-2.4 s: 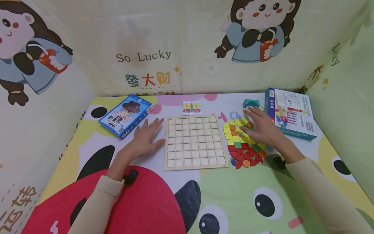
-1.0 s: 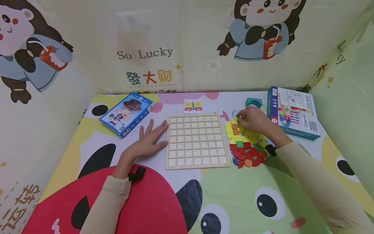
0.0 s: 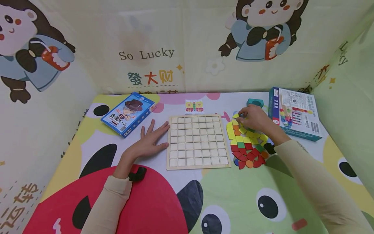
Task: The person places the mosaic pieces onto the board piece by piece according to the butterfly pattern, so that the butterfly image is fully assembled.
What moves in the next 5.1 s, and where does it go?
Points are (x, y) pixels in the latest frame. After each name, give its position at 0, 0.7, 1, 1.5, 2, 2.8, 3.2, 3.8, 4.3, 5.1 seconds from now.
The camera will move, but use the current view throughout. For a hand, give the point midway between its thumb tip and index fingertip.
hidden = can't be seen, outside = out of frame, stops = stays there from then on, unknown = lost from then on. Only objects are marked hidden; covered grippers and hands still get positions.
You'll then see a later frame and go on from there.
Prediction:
yellow quarter-circle tile: (236, 116) (214, 119) (202, 122) (184, 124) (174, 125) stops
right hand: (238, 118) (217, 121) (204, 123) (185, 125) (175, 127) (176, 126) (191, 122) (227, 119) (234, 129) (233, 131)

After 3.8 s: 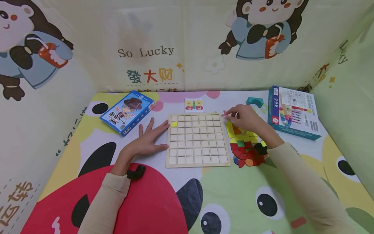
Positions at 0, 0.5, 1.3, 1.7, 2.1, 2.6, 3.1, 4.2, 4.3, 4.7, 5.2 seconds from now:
yellow square tile: (230, 128) (230, 128) (229, 129) (227, 129) (228, 129) (221, 126) (198, 124) (181, 123) stops
right hand: (227, 117) (234, 128) (232, 130) (231, 131) (231, 132) (223, 128) (201, 126) (182, 125) (182, 125) (189, 123) (225, 119)

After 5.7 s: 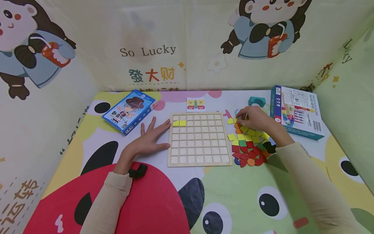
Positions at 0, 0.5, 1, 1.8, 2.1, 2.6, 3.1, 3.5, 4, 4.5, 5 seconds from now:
yellow quarter-circle tile: (236, 120) (236, 120) (235, 118) (225, 117) (209, 119) (192, 122) (189, 123) stops
right hand: (238, 121) (237, 120) (236, 119) (225, 119) (209, 121) (192, 125) (188, 126) (189, 125) (211, 122) (233, 123) (238, 127)

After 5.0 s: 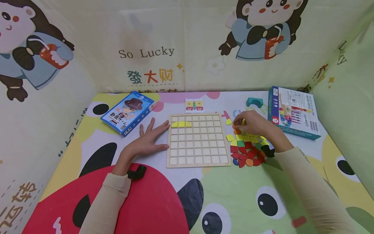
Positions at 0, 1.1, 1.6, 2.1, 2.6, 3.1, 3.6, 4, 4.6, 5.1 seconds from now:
orange round tile: (236, 127) (234, 124) (225, 122) (205, 123) (197, 123) stops
right hand: (236, 127) (234, 126) (225, 124) (204, 125) (196, 125) (195, 126) (195, 126) (211, 119) (230, 120) (229, 121)

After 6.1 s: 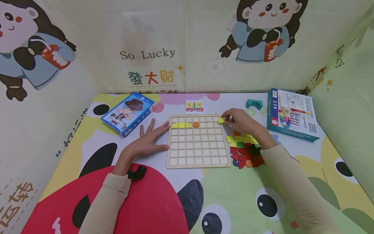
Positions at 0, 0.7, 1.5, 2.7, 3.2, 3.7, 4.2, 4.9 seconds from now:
yellow quarter-circle tile: (221, 121) (205, 125) stops
yellow square tile: (230, 139) (230, 139) (230, 139) (229, 138) (228, 135) (229, 135) (228, 132) (212, 125)
right hand: (223, 122) (207, 126) (205, 127) (229, 138) (229, 138) (231, 137) (231, 134) (214, 127)

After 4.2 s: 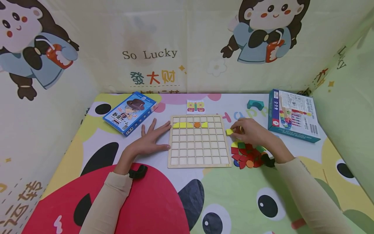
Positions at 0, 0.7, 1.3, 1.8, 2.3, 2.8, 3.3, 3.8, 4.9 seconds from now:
yellow square tile: (229, 132) (213, 125) stops
right hand: (232, 135) (215, 127) (212, 127) (212, 127) (213, 127) (222, 125) (241, 125) (247, 128) (239, 126)

